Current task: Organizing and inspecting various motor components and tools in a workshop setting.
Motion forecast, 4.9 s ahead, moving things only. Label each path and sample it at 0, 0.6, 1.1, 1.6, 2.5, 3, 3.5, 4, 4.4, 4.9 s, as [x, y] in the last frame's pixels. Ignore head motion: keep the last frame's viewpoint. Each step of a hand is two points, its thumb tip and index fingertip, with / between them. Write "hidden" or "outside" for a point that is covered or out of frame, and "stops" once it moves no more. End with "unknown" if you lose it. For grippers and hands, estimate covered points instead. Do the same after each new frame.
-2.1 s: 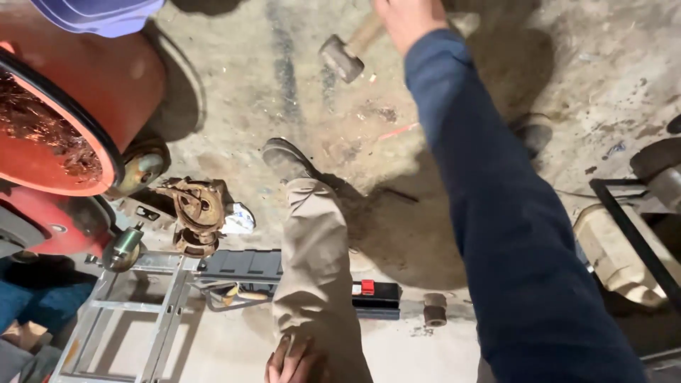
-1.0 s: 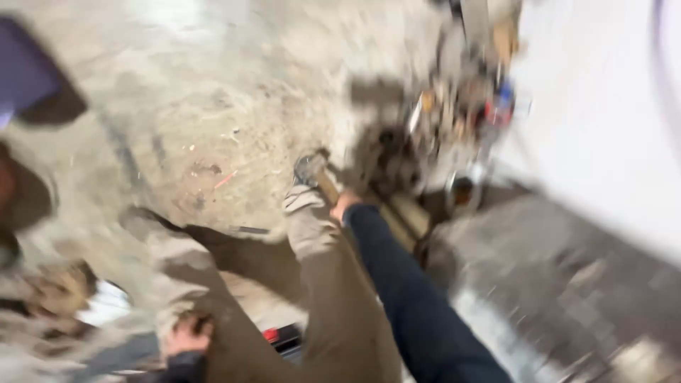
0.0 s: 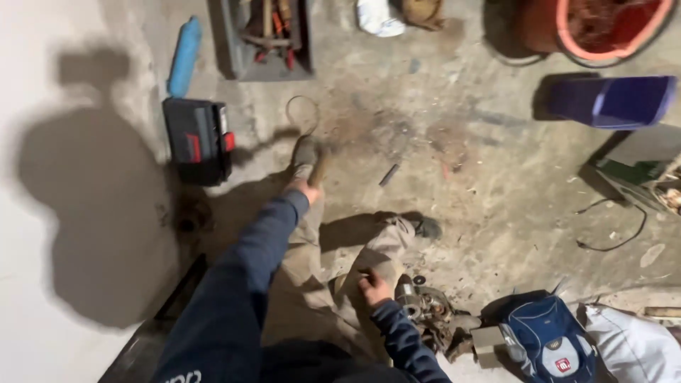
small sledgehammer with wooden handle: [319, 168] [276, 12] stops
rusty round pump housing: [424, 12] [424, 12] [424, 12] [437, 3] [411, 28] [486, 130] [491, 225] [457, 298] [413, 341] [392, 350]
left hand: [322, 188]/[314, 184] [279, 102]/[270, 89] [347, 102]/[341, 96] outside [425, 4]/[430, 6] [508, 116]/[511, 117] [507, 192]/[505, 188] [544, 201]/[538, 199] [498, 238]/[494, 230] [479, 288]/[473, 281]
right hand: [358, 278]/[363, 266] [336, 267]/[339, 260] [400, 172]/[404, 168] [393, 206]/[390, 205] [383, 133]/[377, 134] [477, 136]/[473, 130] [492, 241]/[492, 238] [459, 296]/[462, 291] [421, 341]/[422, 333] [402, 366]/[400, 351]

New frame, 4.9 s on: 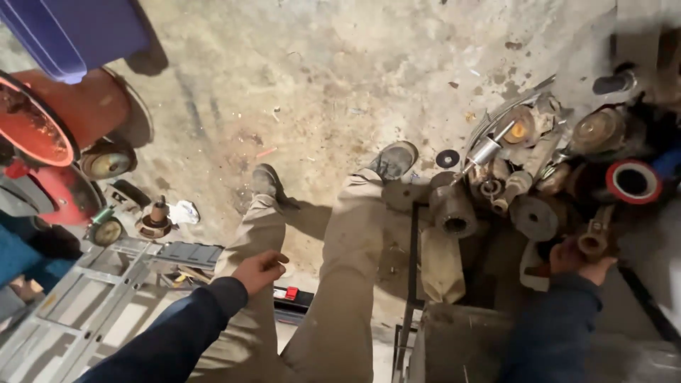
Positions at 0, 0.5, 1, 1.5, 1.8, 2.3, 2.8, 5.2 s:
left hand: [282, 270]/[286, 262] [242, 285]/[249, 271] outside/[2, 146] outside outside/[17, 153] outside outside outside
right hand: [618, 258]/[595, 234] [485, 213]/[483, 215] outside outside unknown

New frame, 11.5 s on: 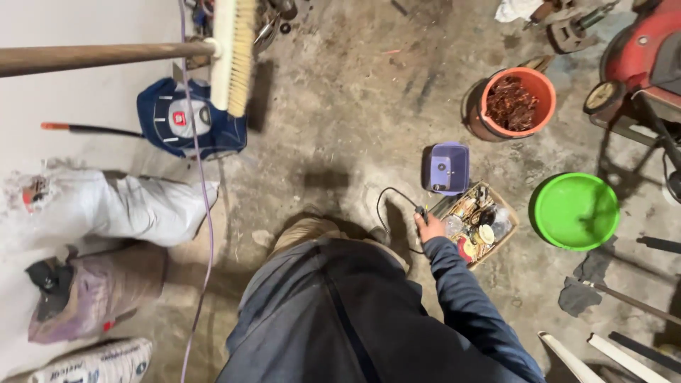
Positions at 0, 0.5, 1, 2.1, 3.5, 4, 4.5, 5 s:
black power cable with connector: [392, 195] [386, 168] [308, 113] [347, 80] outside outside outside outside
right hand: [416, 214]/[420, 216] [410, 193]/[420, 191] [333, 133]/[345, 146] [354, 88]/[366, 95] outside outside outside outside

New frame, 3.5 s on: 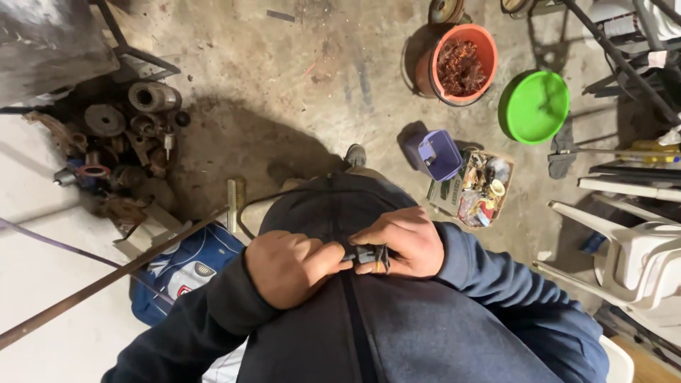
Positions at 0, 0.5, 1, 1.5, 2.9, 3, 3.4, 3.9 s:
black power cable with connector: [356, 254] [361, 233] [375, 230] [378, 224] [371, 222] [377, 225] [376, 232] [374, 224]
left hand: [345, 266]/[324, 259] [371, 253]/[349, 230] [374, 240]/[366, 238] [381, 249]/[360, 217] [369, 233]/[362, 228] [376, 246]/[362, 219] [364, 234]/[361, 238] [360, 229]/[357, 234]
right hand: [361, 272]/[358, 240] [370, 247]/[379, 231] [376, 249]/[382, 224] [384, 227]/[382, 206] [380, 235]/[374, 212] [379, 236]/[379, 208] [375, 238]/[372, 215] [376, 241]/[376, 212]

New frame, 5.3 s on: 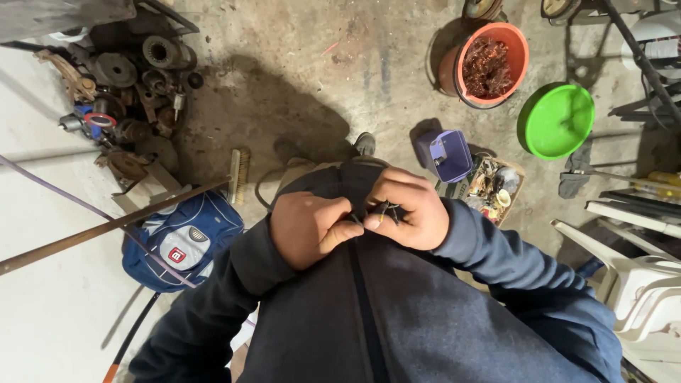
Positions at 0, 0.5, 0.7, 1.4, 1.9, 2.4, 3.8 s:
black power cable with connector: [367, 213] [367, 214] [367, 216] [361, 227] [362, 227] [363, 227] [369, 225]
left hand: [361, 233]/[340, 224] [352, 215]/[345, 229] [355, 214]/[348, 229] [355, 209]/[352, 235] [356, 206]/[353, 230] [355, 207]/[346, 235] [358, 219]/[350, 234]
right hand: [368, 229]/[370, 206] [368, 237]/[367, 210] [361, 232]/[365, 209] [368, 222]/[367, 214] [374, 232]/[370, 215] [373, 232]/[370, 212] [366, 243]/[364, 218]

